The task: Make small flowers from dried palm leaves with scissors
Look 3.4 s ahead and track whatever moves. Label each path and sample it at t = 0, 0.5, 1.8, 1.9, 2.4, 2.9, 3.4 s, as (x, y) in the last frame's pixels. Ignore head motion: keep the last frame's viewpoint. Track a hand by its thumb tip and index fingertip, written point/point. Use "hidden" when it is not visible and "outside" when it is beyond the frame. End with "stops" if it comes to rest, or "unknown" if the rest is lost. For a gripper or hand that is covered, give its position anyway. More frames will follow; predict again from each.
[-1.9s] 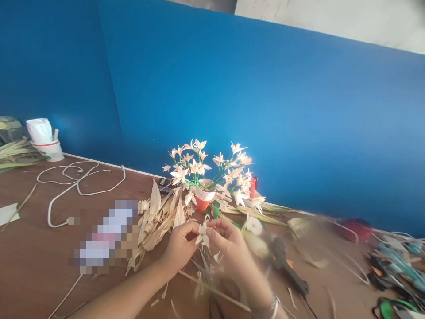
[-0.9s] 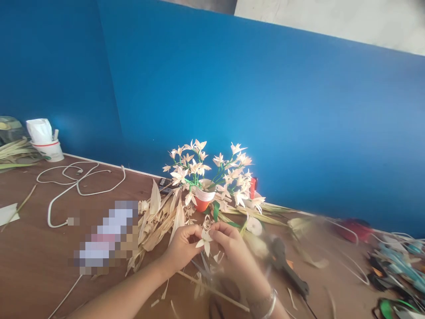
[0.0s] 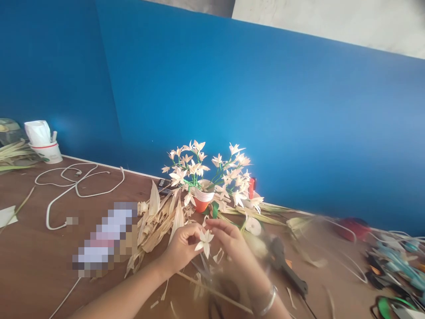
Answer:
small palm-leaf flower: (205, 242) (204, 232) (207, 242) (207, 242) (206, 243) (206, 242) (206, 236)
left hand: (212, 245)/(202, 250) (209, 235)/(205, 237) (211, 245)/(205, 244) (212, 248)/(205, 245) (210, 251)/(202, 250) (210, 247)/(204, 250) (211, 240)/(204, 241)
right hand: (211, 230)/(205, 227) (202, 240)/(198, 243) (201, 243)/(201, 257) (200, 244)/(202, 258) (199, 254)/(208, 264) (200, 252)/(204, 260) (202, 243)/(204, 252)

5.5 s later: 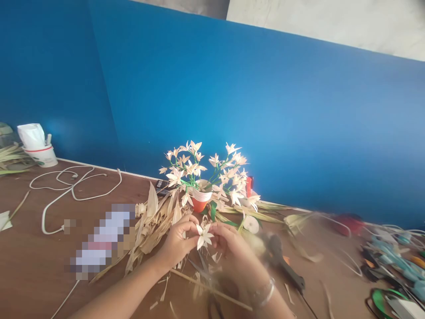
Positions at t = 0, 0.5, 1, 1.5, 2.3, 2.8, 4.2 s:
left hand: (207, 237)/(201, 242) (206, 234)/(204, 233) (202, 237)/(199, 242) (199, 237)/(199, 242) (202, 238)/(200, 243) (204, 239)/(204, 236) (177, 210)/(184, 219)
right hand: (209, 231)/(206, 235) (201, 235)/(199, 240) (199, 243)/(198, 241) (201, 243)/(200, 242) (200, 240)/(198, 244) (201, 243)/(200, 244) (211, 243)/(208, 248)

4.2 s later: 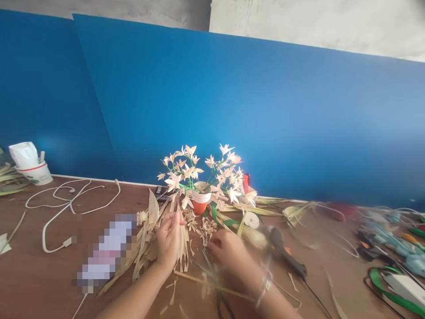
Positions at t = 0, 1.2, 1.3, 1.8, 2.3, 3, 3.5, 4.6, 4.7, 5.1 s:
dark-handled scissors: (216, 285) (216, 285) (216, 285) (219, 270) (222, 256) (226, 246) (218, 241) (219, 256) (215, 257) (201, 238)
fan-shaped dried palm leaf: (182, 236) (182, 236) (182, 236) (182, 236) (181, 235) (177, 240) (207, 270) (180, 228) stops
left hand: (179, 214)/(186, 222) (214, 271)/(217, 271) (212, 275)/(218, 278) (211, 297)/(219, 305) (181, 237)/(177, 228) (177, 240)/(179, 233) (206, 244)/(209, 248) (179, 224)/(176, 220) stops
right hand: (214, 242)/(212, 248) (240, 269)/(236, 271) (235, 280)/(230, 279) (227, 282)/(226, 282) (232, 259)/(223, 260) (242, 242)/(231, 234) (223, 240)/(216, 239) (217, 269)/(211, 269) (215, 273)/(208, 273) (193, 247)/(198, 260)

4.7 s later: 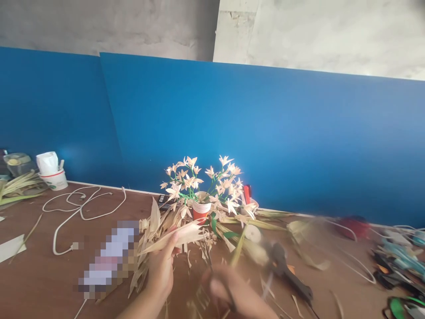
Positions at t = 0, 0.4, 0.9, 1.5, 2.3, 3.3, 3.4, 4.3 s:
dark-handled scissors: (211, 269) (199, 249) (197, 250) (198, 249) (197, 252) (220, 254) (218, 251) (216, 261)
fan-shaped dried palm leaf: (178, 237) (176, 239) (175, 238) (174, 240) (169, 240) (189, 224) (183, 221) (194, 236)
left hand: (178, 233)/(175, 228) (178, 234)/(175, 229) (175, 233)/(173, 228) (177, 233)/(174, 232) (172, 230)/(172, 231) (196, 219)/(200, 220) (191, 216)/(193, 216) (201, 226)/(200, 227)
right hand: (210, 285)/(204, 287) (190, 257)/(196, 272) (188, 257)/(191, 269) (187, 255)/(190, 266) (185, 255)/(191, 266) (209, 267)/(207, 268) (209, 268)/(206, 267) (207, 270)/(205, 274)

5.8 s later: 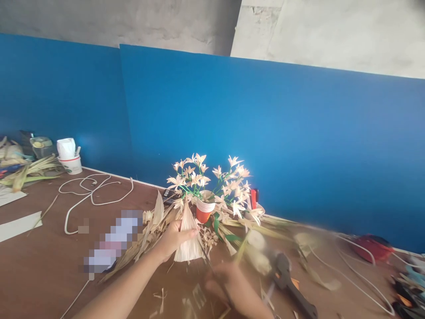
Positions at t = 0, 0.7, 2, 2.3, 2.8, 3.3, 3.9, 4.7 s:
dark-handled scissors: (210, 265) (209, 271) (211, 268) (211, 267) (211, 267) (212, 264) (214, 262) (225, 264)
fan-shaped dried palm leaf: (189, 237) (189, 238) (191, 237) (190, 236) (191, 238) (196, 237) (199, 234) (194, 235)
left hand: (200, 231)/(199, 229) (200, 233)/(200, 232) (200, 230)/(199, 229) (199, 228)/(198, 228) (200, 228)/(198, 228) (204, 226)/(201, 226) (207, 225)/(205, 223) (206, 230)/(203, 228)
right hand: (208, 286)/(208, 295) (205, 297)/(203, 300) (203, 292)/(206, 297) (203, 287)/(206, 290) (205, 285)/(205, 286) (204, 278)/(207, 281) (205, 272)/(209, 279) (223, 287)/(223, 291)

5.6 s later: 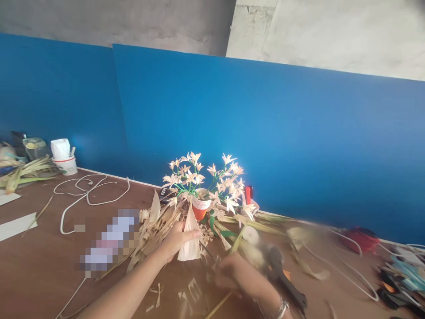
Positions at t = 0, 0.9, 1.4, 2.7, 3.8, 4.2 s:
left hand: (202, 232)/(201, 229) (192, 221)/(191, 224) (195, 224)/(195, 226) (200, 222)/(199, 226) (198, 223)/(198, 225) (201, 226)/(201, 227)
right hand: (214, 282)/(219, 288) (212, 271)/(210, 279) (204, 271)/(206, 276) (205, 278)/(210, 283) (208, 290)/(212, 293) (207, 290)/(209, 294)

